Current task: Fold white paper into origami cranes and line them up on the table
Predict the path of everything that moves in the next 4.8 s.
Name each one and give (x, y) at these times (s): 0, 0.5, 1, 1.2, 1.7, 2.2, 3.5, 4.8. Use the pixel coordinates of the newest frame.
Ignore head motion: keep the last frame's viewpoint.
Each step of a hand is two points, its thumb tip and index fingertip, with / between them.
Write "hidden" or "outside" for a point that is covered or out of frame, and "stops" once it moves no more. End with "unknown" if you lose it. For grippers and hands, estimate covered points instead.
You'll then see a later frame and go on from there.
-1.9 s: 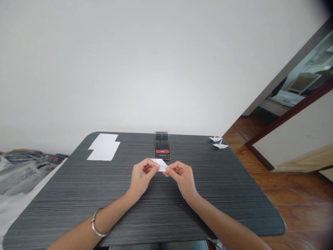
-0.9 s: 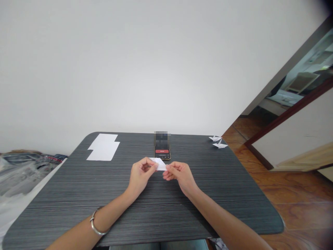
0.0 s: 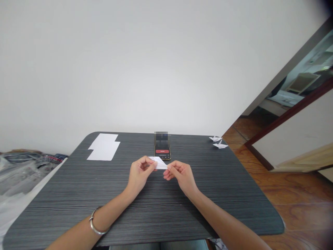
partly folded white paper crane: (160, 162) (161, 164) (162, 166) (162, 166) (163, 167) (162, 166) (161, 170) (159, 168)
left hand: (157, 163)/(154, 167) (160, 165)/(156, 167) (162, 167)/(158, 166) (162, 169)/(159, 165) (162, 169)/(161, 164) (159, 166)/(158, 161) (162, 173)/(161, 157) (158, 168)/(160, 159)
right hand: (167, 165)/(166, 171) (164, 167)/(165, 173) (163, 167)/(165, 175) (164, 167)/(166, 174) (163, 168)/(166, 175) (163, 168)/(166, 175) (161, 172)/(164, 178) (167, 167)/(168, 173)

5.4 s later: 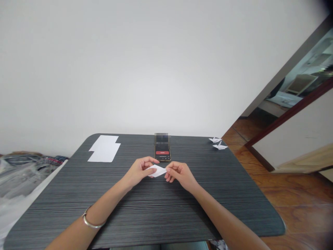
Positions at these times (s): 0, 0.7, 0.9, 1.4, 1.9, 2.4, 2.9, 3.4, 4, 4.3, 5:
partly folded white paper crane: (158, 171) (161, 167) (161, 163) (161, 165) (161, 165) (162, 163) (163, 164) (162, 164) (159, 163) stops
left hand: (159, 169)/(159, 164) (159, 169)/(159, 170) (158, 168)/(159, 165) (162, 172)/(159, 171) (162, 173)/(159, 173) (161, 171)/(160, 169) (161, 167)/(159, 167) (163, 168)/(158, 169) (160, 165)/(156, 168) stops

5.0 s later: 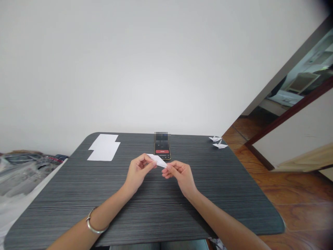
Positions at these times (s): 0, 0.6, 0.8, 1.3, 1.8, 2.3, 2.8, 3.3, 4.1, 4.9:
left hand: (157, 162)/(154, 165) (158, 164)/(154, 166) (158, 164)/(154, 166) (161, 166)/(158, 169) (160, 167)/(157, 165) (161, 167)/(158, 164) (160, 165)/(158, 164) (160, 167)/(157, 166) (156, 163)/(154, 160) (157, 163)/(156, 159)
right hand: (166, 165)/(165, 168) (164, 168)/(165, 167) (164, 168)/(165, 168) (164, 168)/(165, 170) (163, 166)/(165, 170) (163, 166)/(166, 170) (163, 166)/(164, 168) (161, 167)/(162, 170) (163, 165)/(166, 160) (162, 167)/(163, 170)

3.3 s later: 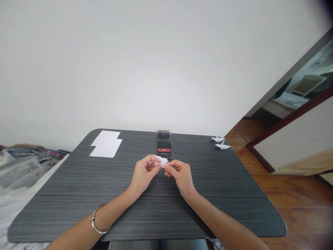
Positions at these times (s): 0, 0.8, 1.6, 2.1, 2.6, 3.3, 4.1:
partly folded white paper crane: (163, 161) (162, 160) (162, 160) (162, 162) (162, 162) (160, 165) (165, 168)
left hand: (163, 165)/(160, 164) (160, 162)/(157, 158) (160, 161)/(159, 157) (164, 167)/(159, 164) (162, 166)/(162, 160) (161, 163)/(161, 158) (166, 167)/(164, 166)
right hand: (164, 165)/(164, 168) (166, 163)/(169, 158) (165, 165)/(165, 169) (162, 167)/(165, 173) (162, 168)/(163, 173) (164, 169)/(164, 173) (165, 167)/(168, 166)

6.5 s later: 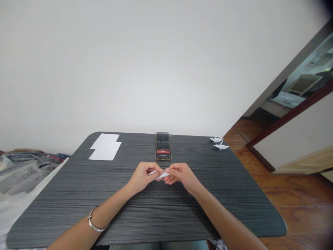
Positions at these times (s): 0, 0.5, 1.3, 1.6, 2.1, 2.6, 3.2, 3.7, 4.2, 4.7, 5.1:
partly folded white paper crane: (162, 174) (163, 175) (162, 171) (162, 171) (162, 170) (163, 173) (161, 168) (161, 171) (162, 174) (161, 174) (162, 168)
left hand: (164, 173)/(164, 175) (165, 174)/(164, 176) (161, 170)/(162, 173) (162, 170)/(162, 173) (161, 169)/(161, 171) (162, 172)/(162, 174) (159, 166)/(159, 164) (163, 168)/(162, 170) (166, 171)/(164, 173) (164, 168)/(160, 177) (166, 171)/(164, 172)

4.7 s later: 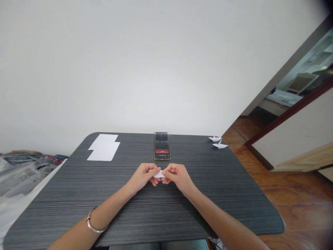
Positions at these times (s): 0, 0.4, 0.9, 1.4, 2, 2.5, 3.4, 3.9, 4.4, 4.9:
partly folded white paper crane: (159, 174) (160, 168) (161, 171) (162, 173) (161, 174) (162, 175) (162, 176) (162, 176) (160, 175) (159, 175)

